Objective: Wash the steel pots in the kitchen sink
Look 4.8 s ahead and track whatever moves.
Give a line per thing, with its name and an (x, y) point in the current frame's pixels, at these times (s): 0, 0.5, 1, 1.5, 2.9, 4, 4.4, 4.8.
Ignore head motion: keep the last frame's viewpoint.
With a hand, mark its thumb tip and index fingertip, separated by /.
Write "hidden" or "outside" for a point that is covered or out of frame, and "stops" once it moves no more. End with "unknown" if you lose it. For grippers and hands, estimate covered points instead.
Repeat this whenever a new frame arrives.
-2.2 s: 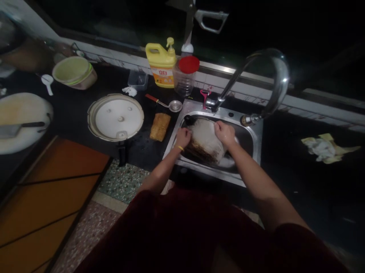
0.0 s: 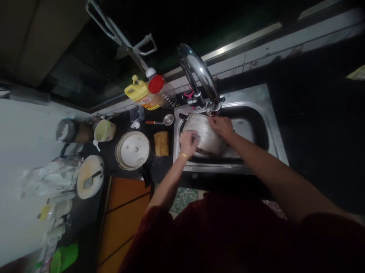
steel wool scrubber: (195, 136) (198, 124) (192, 138) (194, 126) (210, 141) (217, 138) (219, 136) (222, 132)
left hand: (194, 134)/(194, 132) (199, 131)/(199, 133) (193, 131)/(192, 134) (196, 133)/(194, 136) (213, 136)/(211, 137) (192, 121)/(192, 128) (193, 120)/(194, 126) (194, 121)/(195, 126)
right hand: (209, 118)/(211, 121) (208, 118)/(210, 121) (209, 117)/(211, 121) (209, 117)/(211, 120) (208, 117)/(209, 120) (196, 151)/(202, 140) (212, 141)/(217, 132) (216, 141)/(219, 131)

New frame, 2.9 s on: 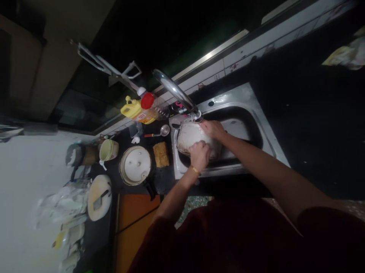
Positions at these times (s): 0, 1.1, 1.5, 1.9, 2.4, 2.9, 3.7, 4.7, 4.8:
steel wool scrubber: (205, 146) (211, 141) (213, 140) (214, 135) hidden hidden (211, 138) (213, 139) (207, 143)
left hand: (207, 140)/(206, 141) (185, 129)/(187, 135) (186, 128)/(189, 133) (187, 128)/(190, 133) (186, 129)/(189, 133) (188, 128)/(190, 133) stops
right hand: (199, 123)/(202, 125) (193, 158)/(197, 146) (206, 146)/(211, 136) (210, 145)/(212, 135) (203, 150)/(204, 140) (200, 155)/(201, 143) (205, 144)/(207, 133) (209, 146)/(210, 136) (202, 151)/(204, 141)

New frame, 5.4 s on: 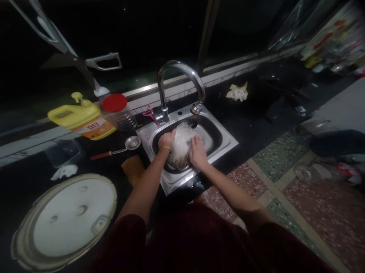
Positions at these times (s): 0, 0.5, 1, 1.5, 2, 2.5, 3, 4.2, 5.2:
steel wool scrubber: hidden hidden hidden (187, 129) (189, 136) (192, 143) hidden hidden hidden
left hand: (174, 131)/(172, 138) (175, 129)/(171, 137) (175, 129)/(172, 137) (176, 129)/(173, 136) (176, 129)/(174, 137) (178, 130)/(175, 138) (178, 128)/(174, 136) (170, 131)/(172, 136) (166, 136)/(168, 146)
right hand: (189, 148)/(191, 137) (196, 139)/(196, 133) (192, 132)/(192, 131) (185, 133)/(185, 129) (184, 138)/(185, 130) (191, 147)/(193, 137) (188, 139)/(189, 133) (186, 126)/(183, 122) (187, 125)/(183, 127)

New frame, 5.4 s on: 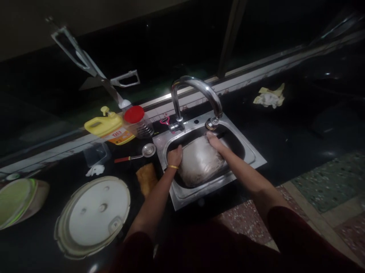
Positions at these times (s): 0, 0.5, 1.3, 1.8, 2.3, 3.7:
left hand: (179, 145)/(182, 154) (178, 146)/(181, 151) (177, 146)/(183, 153) (171, 158)/(178, 157) (170, 156)/(174, 152) (171, 159)/(172, 154)
right hand: (205, 131)/(200, 136) (195, 135)/(195, 141) (186, 143)/(189, 146) (178, 159)/(177, 157) (181, 157)/(177, 156) (174, 158)/(171, 155)

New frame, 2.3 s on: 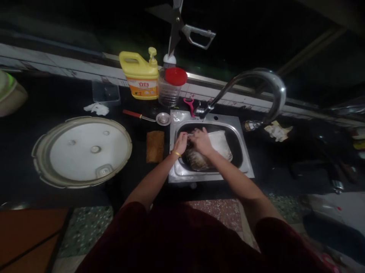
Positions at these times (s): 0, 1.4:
right hand: (196, 140)/(191, 137) (188, 137)/(185, 134)

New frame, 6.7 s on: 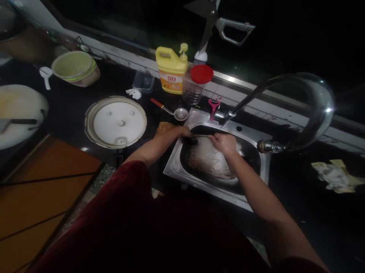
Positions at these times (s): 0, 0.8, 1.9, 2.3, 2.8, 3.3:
left hand: (192, 137)/(190, 136) (197, 132)/(194, 131) (208, 160)/(208, 164) (192, 137)/(193, 136) (193, 142)/(195, 142) (198, 144)/(200, 138)
right hand: (208, 136)/(214, 141) (207, 132)/(211, 137) (214, 130)/(219, 134) stops

